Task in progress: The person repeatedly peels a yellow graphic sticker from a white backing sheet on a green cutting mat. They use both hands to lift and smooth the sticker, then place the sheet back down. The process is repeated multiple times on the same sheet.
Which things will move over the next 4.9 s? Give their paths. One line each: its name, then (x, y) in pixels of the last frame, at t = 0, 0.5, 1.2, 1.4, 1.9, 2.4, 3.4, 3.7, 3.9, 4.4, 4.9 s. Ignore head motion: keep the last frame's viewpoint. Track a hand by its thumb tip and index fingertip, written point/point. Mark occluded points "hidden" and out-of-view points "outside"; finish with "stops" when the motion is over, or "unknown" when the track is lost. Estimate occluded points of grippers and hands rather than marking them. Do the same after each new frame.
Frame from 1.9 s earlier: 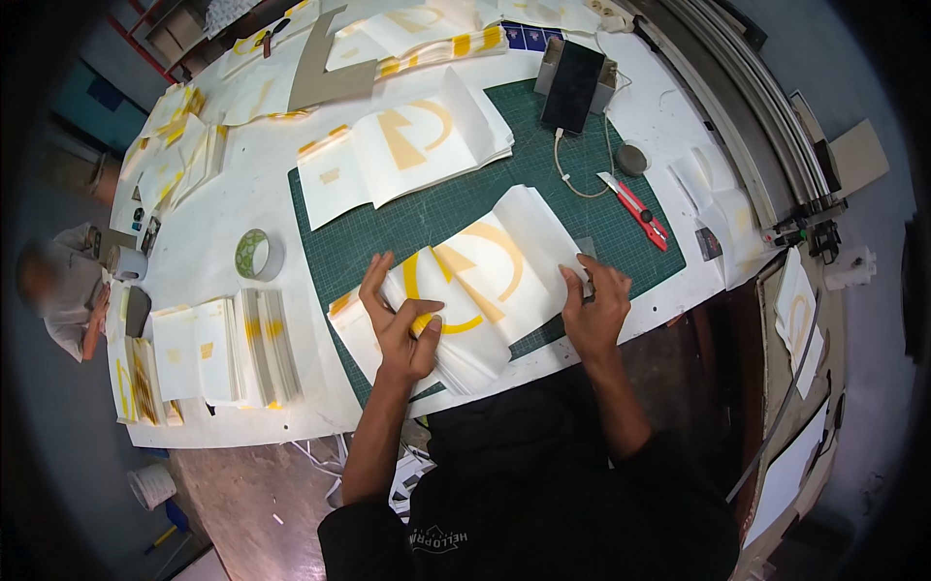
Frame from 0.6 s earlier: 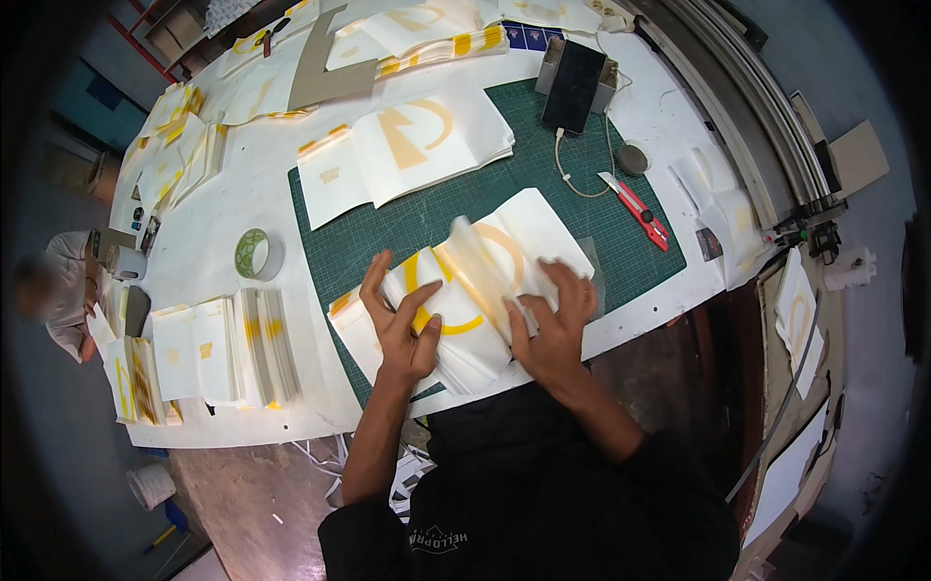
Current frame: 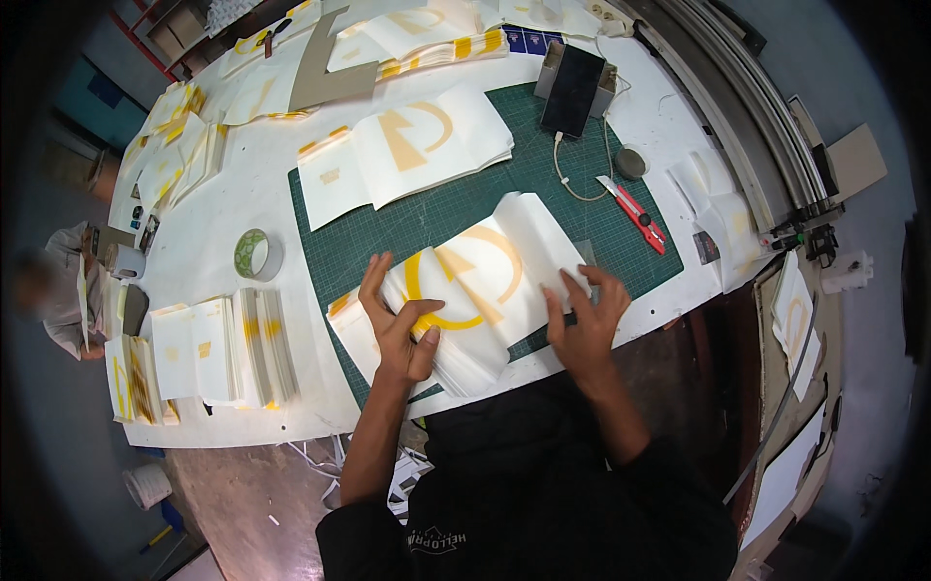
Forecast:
left hand: (433, 322)/(438, 307) (433, 317)/(440, 292) (436, 322)/(426, 275) (436, 319)/(424, 275) (436, 316)/(424, 273) (436, 318)/(427, 274) (426, 322)/(423, 307) (434, 323)/(423, 310) (432, 321)/(424, 303) (433, 320)/(423, 292) (432, 322)/(422, 292)
right hand: (546, 297)/(564, 277) (495, 331)/(506, 305) (511, 317)/(543, 274) (516, 320)/(532, 284) (554, 295)/(560, 286) (526, 305)/(545, 298) (512, 319)/(522, 305) (517, 307)/(536, 279) (505, 317)/(517, 293) (527, 312)/(545, 287) (528, 306)/(540, 298)

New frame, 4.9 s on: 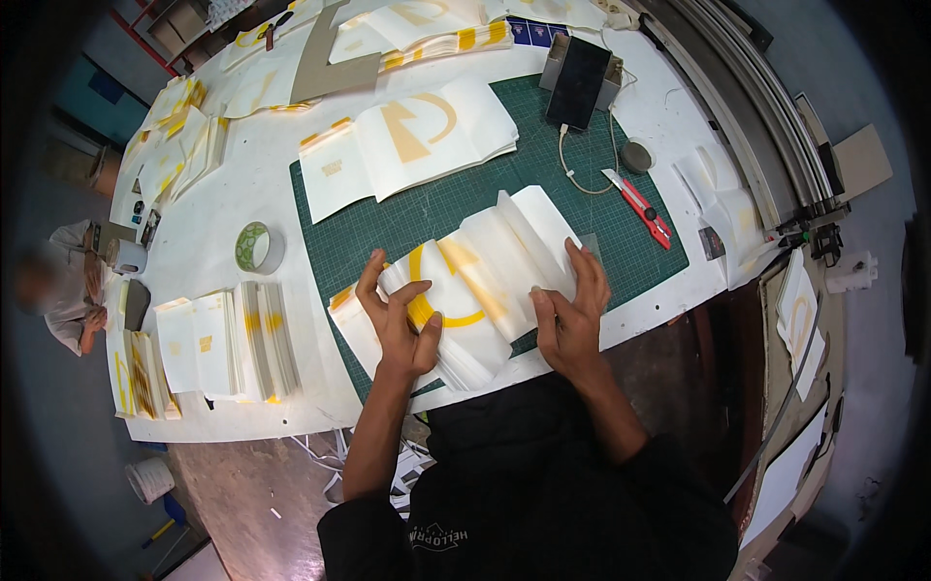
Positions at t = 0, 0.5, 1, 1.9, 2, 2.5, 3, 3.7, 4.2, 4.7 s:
left hand: (435, 314)/(426, 284) (436, 313)/(435, 283) (434, 317)/(436, 302) (440, 314)/(431, 306) (441, 314)/(431, 306) (440, 314)/(430, 306) (441, 313)/(431, 305) (438, 316)/(449, 297) (445, 323)/(439, 303) (445, 315)/(440, 304)
right hand: (532, 299)/(544, 290) (501, 328)/(511, 321) (559, 282)/(580, 263) (570, 269)/(586, 262) (567, 271)/(580, 268) (569, 272)/(577, 248) (538, 286)/(551, 277) (476, 352)/(481, 346) (558, 279)/(572, 267) (513, 292)/(540, 264)

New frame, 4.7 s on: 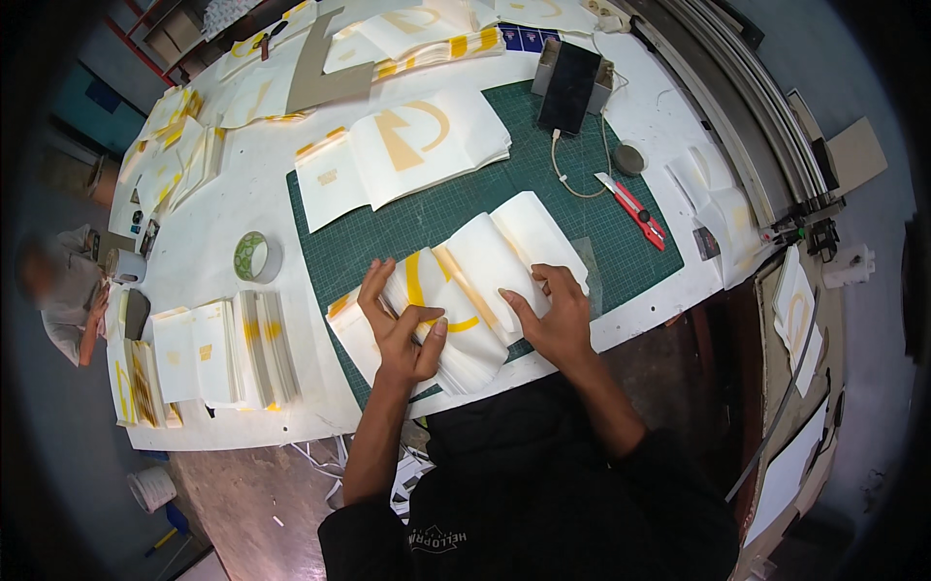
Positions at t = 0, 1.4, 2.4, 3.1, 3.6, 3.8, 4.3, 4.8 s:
right hand: (508, 297)/(534, 269) (496, 329)/(503, 327) (560, 276)/(580, 261) (570, 274)/(578, 258) (563, 267)/(586, 249) (558, 270)/(581, 253) (569, 270)/(575, 271) (570, 269)/(575, 251)

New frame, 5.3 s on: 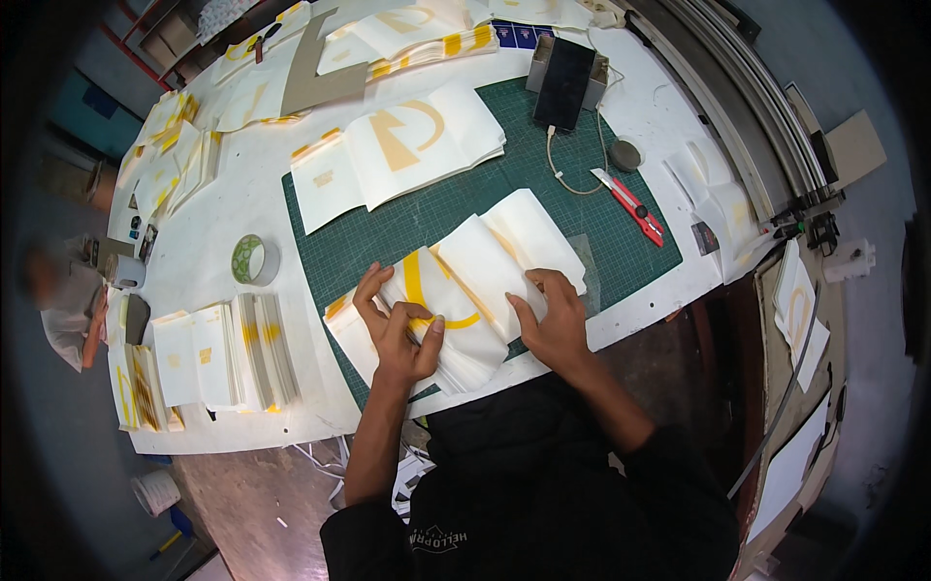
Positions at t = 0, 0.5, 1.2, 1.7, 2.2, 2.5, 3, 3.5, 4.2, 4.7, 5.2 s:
right hand: (516, 298)/(527, 275) (512, 319)/(536, 273) (565, 271)/(571, 262) (568, 278)/(570, 263) (548, 282)/(557, 270) (521, 296)/(539, 276) (505, 306)/(515, 299) (536, 292)/(556, 267) (520, 303)/(531, 288) (469, 356)/(470, 343) (567, 269)/(591, 248)

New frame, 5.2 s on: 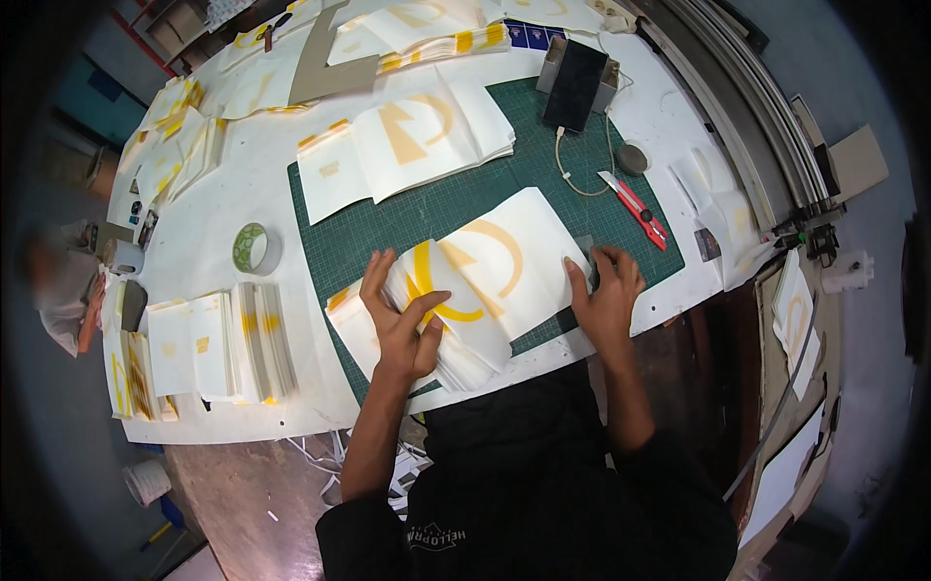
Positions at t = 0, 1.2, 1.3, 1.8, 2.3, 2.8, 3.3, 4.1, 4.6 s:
left hand: (434, 318)/(442, 299) (451, 315)/(414, 255) (451, 313)/(412, 252) (449, 316)/(415, 252) (455, 327)/(454, 287) (448, 320)/(427, 311) (429, 318)/(430, 308) stops
right hand: (570, 268)/(594, 248) (451, 324)/(442, 252) (454, 330)/(443, 255) (469, 335)/(456, 261) (458, 339)/(442, 278) (562, 263)/(582, 243) (564, 266)/(582, 246) (511, 304)/(526, 283) (559, 272)/(569, 262)

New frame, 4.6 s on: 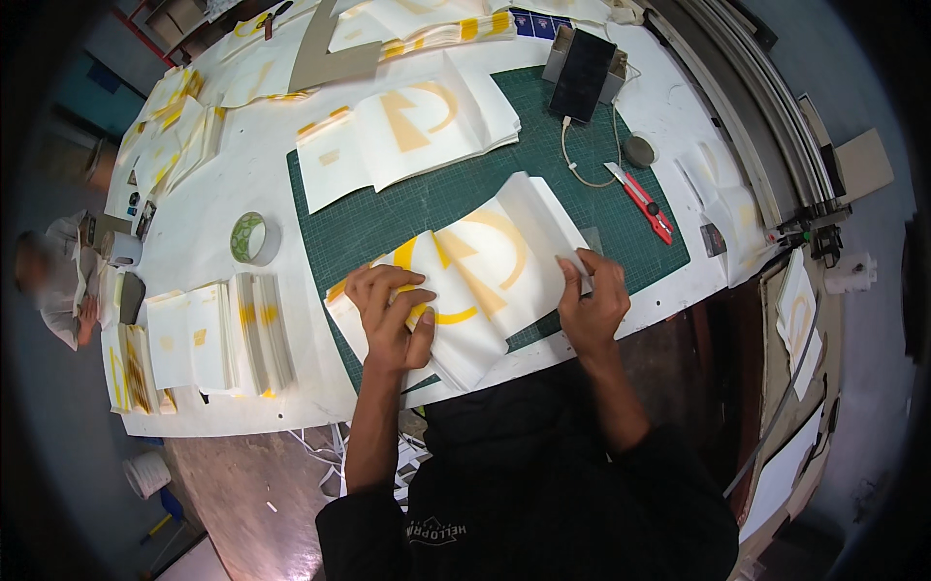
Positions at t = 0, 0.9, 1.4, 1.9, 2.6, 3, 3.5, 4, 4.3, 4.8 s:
left hand: (432, 315)/(428, 298) (433, 312)/(428, 295) (433, 315)/(430, 291) (427, 317)/(431, 297) (433, 315)/(413, 311) (430, 314)/(414, 309) (430, 313)/(417, 306) (431, 314)/(423, 290) (431, 318)/(433, 300) (434, 315)/(422, 307)
right hand: (565, 265)/(576, 255) (516, 290)/(527, 283) (527, 282)/(535, 280) (545, 281)/(563, 266) (567, 261)/(589, 246) (579, 258)/(592, 251) (546, 279)/(555, 281) (491, 315)/(494, 303) (511, 315)/(519, 301) (571, 260)/(589, 247)

